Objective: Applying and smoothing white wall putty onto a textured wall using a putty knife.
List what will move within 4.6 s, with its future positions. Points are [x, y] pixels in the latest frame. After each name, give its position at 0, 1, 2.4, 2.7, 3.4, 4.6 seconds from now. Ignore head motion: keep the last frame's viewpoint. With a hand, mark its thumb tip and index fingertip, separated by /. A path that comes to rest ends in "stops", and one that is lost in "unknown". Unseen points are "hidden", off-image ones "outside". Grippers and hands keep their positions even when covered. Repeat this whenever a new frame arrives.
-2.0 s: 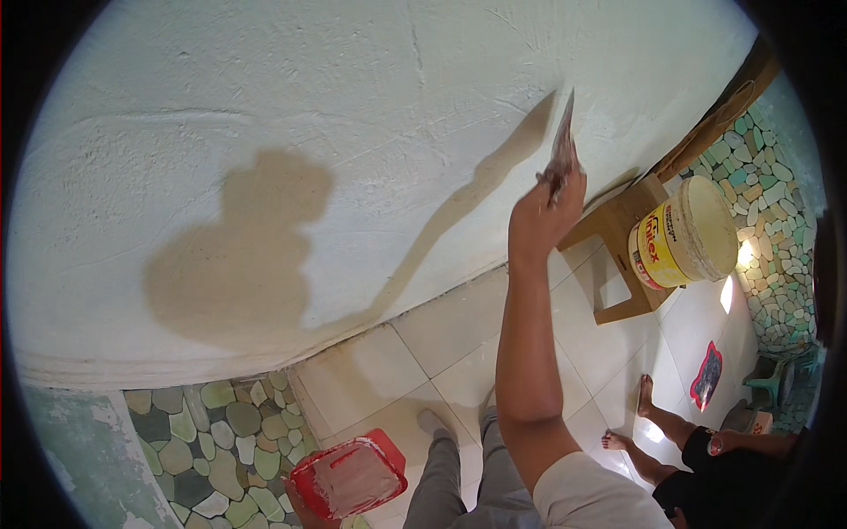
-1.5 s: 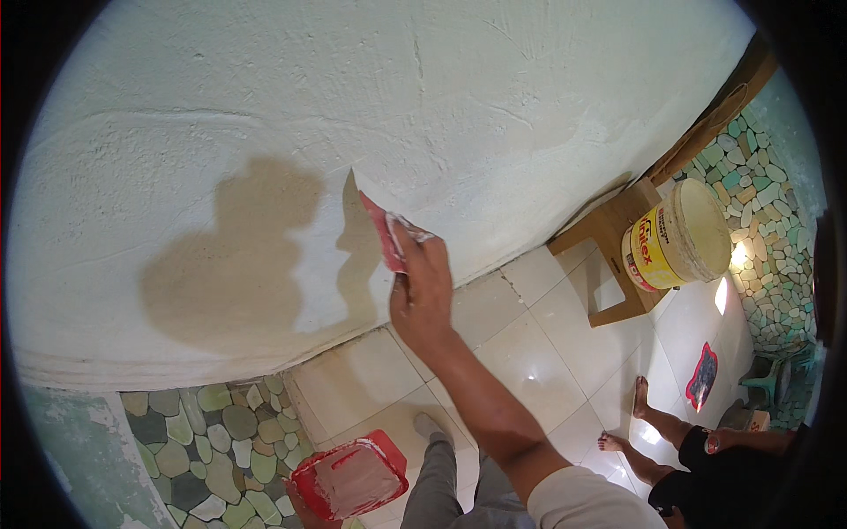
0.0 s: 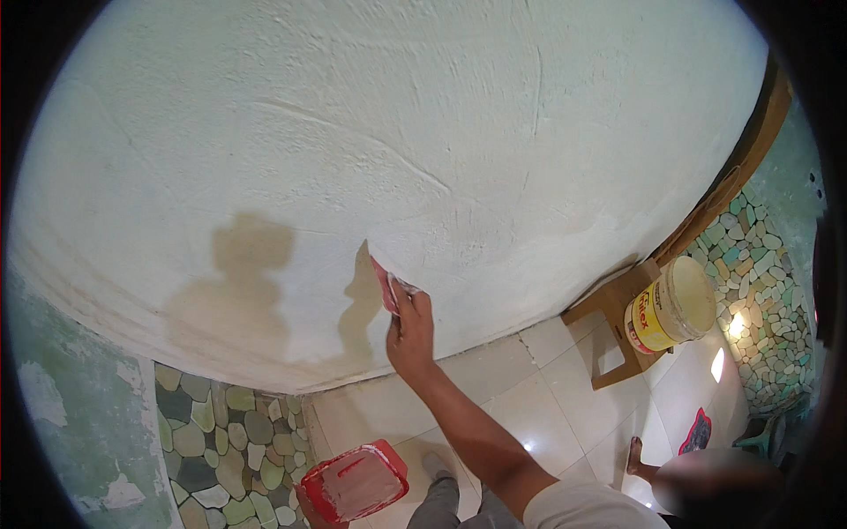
red plastic putty knife: [385, 283] [351, 524] [339, 525] [337, 522] [354, 527] [367, 405]
red rectangular putty tray: [355, 483] [321, 481] [344, 506] [343, 501] [355, 498] [363, 434]
left hand: [290, 482]/[323, 463] [253, 475]/[269, 453] [286, 489]/[299, 470] [281, 482]/[297, 466] [293, 481]/[310, 466] [301, 413]/[318, 404]
right hand: [401, 316]/[399, 277] [380, 518]/[324, 522] [383, 523]/[357, 518] [378, 519]/[347, 514] [385, 521]/[359, 519] [392, 431]/[383, 405]

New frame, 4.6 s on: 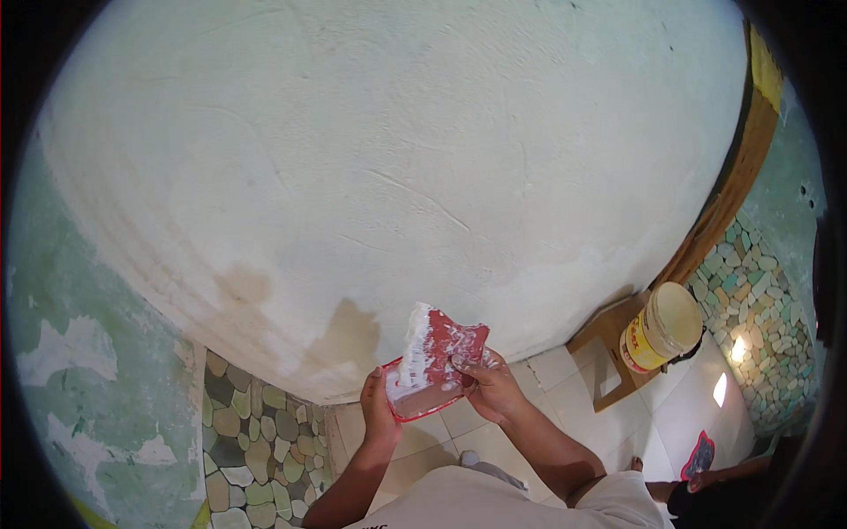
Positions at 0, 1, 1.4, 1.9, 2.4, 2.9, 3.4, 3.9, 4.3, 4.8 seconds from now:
red plastic putty knife: [443, 344] [455, 335] [486, 298] [424, 277] [481, 273] [388, 304] [445, 279] [471, 279] [416, 281] [494, 253]
red rectangular putty tray: [423, 389] [393, 391] [319, 416] [303, 431] [315, 429] [315, 437] [314, 439] [320, 434] [313, 445] [313, 435]
left hand: [377, 369]/[389, 366] [340, 377]/[365, 371] [269, 396]/[295, 396] [256, 406]/[287, 405] [263, 411]/[292, 405] [257, 419]/[287, 412] [264, 426]/[289, 419] [268, 418]/[297, 413] [267, 425]/[285, 421] [263, 421]/[290, 413]
right hand: [460, 362]/[454, 344] [461, 354]/[464, 338] [480, 317]/[491, 307] [417, 299]/[430, 278] [471, 293]/[477, 278] [395, 327]/[396, 299] [437, 303]/[445, 283] [464, 308]/[469, 293] [410, 310]/[419, 282] [480, 279]/[491, 261]

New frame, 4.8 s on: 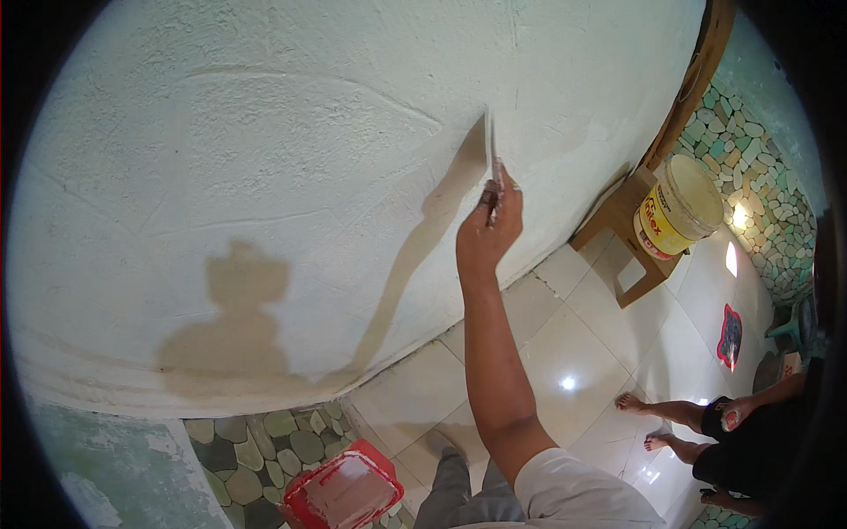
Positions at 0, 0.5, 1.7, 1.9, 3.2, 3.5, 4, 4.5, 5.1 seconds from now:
red plastic putty knife: [494, 153] [430, 217] [416, 193] [426, 137] [439, 480] [474, 476] [472, 485] [489, 484] [473, 433]
red rectangular putty tray: [344, 488] [347, 486] [335, 492] [335, 488] [440, 456] [454, 459] [456, 459] [456, 461] [448, 452]
left hand: [279, 500]/[304, 473] [280, 495]/[305, 468] [261, 514]/[289, 474] [263, 508]/[290, 469] [369, 467]/[367, 433] [381, 461]/[387, 436] [374, 460]/[389, 437] [372, 461]/[389, 441] [355, 454]/[377, 433]
right hand: [485, 197]/[494, 166] [443, 251]/[437, 217] [416, 238]/[408, 190] [431, 189]/[440, 140] [484, 461]/[455, 464] [514, 451]/[484, 461] [523, 459]/[491, 471] [533, 463]/[497, 476] [530, 420]/[491, 413]

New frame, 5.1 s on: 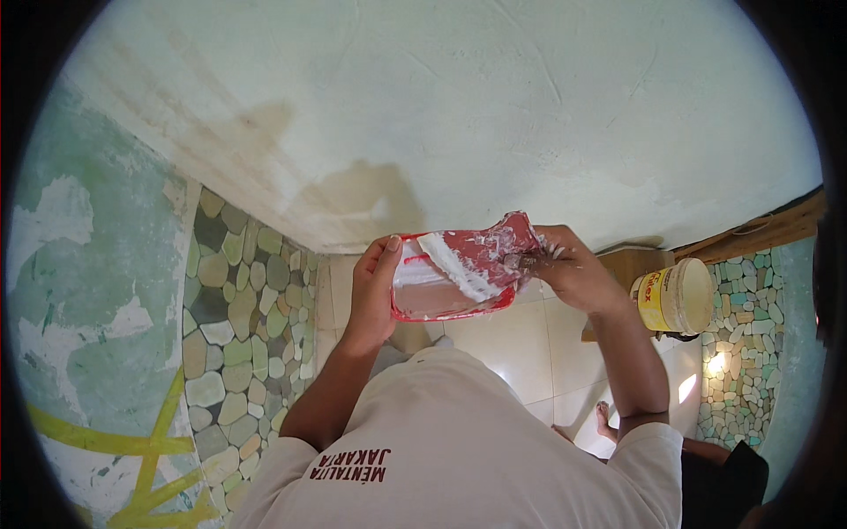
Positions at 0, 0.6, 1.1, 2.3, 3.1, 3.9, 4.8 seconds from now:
red plastic putty knife: [484, 257] [616, 160] [576, 69] [617, 87] [622, 49] [605, 54] [645, 110]
red rectangular putty tray: [447, 278] [449, 245] [398, 266] [398, 273] [395, 276] [382, 278] [355, 292]
left hand: [391, 241]/[410, 240] [386, 218]/[409, 216] [328, 244]/[365, 237] [325, 252]/[365, 244] [325, 255]/[363, 247] [306, 260]/[345, 252] [281, 279]/[323, 264]
right hand: [519, 268]/[502, 249] [611, 181]/[614, 163] [559, 103]/[588, 77] [591, 97]/[617, 88] [596, 70]/[628, 53] [577, 72]/[611, 57] [624, 118]/[644, 107]

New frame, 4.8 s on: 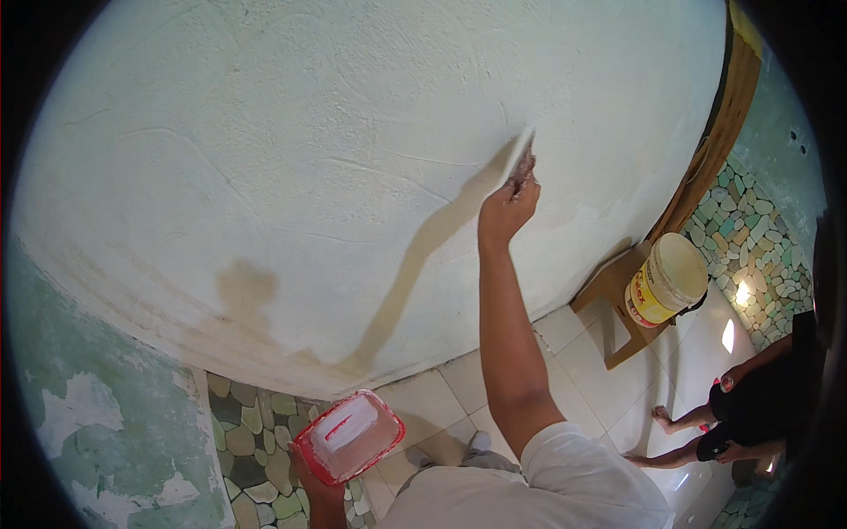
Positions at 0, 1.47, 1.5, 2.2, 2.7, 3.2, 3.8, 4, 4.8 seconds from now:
red plastic putty knife: [523, 159] [355, 212] [350, 214] [381, 203] [456, 211] [374, 219] [323, 350] [317, 426] [335, 426]
red rectangular putty tray: [349, 436] [343, 442] [344, 441] [358, 440] [358, 443] [328, 438] [331, 401] [336, 406] [342, 412]
left hand: [287, 443]/[316, 423] [278, 449]/[306, 429] [278, 449]/[305, 429] [292, 450]/[321, 428] [292, 456]/[319, 432] [267, 449]/[295, 426] [276, 396]/[297, 383] [285, 395]/[304, 383] [301, 396]/[315, 385]
right hand: [509, 180]/[521, 157] [358, 255]/[365, 215] [350, 260]/[355, 218] [374, 238]/[388, 200] [441, 235]/[463, 209] [364, 250]/[382, 215] [355, 361]/[327, 350] [346, 421]/[319, 415] [363, 425]/[348, 419]

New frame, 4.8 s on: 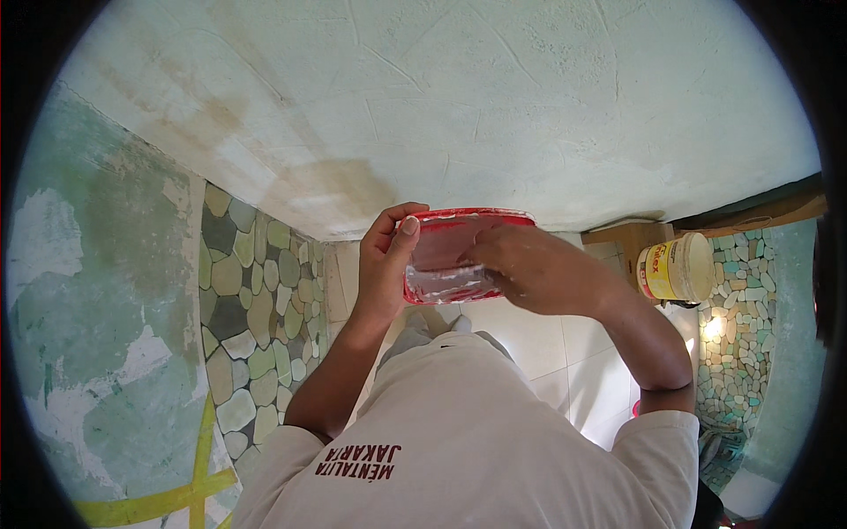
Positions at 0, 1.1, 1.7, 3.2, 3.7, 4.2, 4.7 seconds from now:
red plastic putty knife: [450, 271] [517, 285] [562, 267] [579, 293] [580, 299] [581, 296] [610, 226]
red rectangular putty tray: [462, 254] [511, 257] [548, 253] [564, 265] [558, 265] [561, 268] [548, 259]
left hand: [411, 219]/[424, 210] [462, 216]/[474, 214] [503, 213]/[510, 212] [529, 223]/[530, 219] [519, 223]/[522, 222] [524, 226]/[527, 225] [502, 216]/[510, 219]
right hand: [496, 278]/[473, 266] [555, 286]/[533, 277] [590, 279]/[573, 269] [603, 298]/[589, 289] [606, 306]/[594, 297] [609, 299]/[597, 292] [626, 244]/[618, 222]

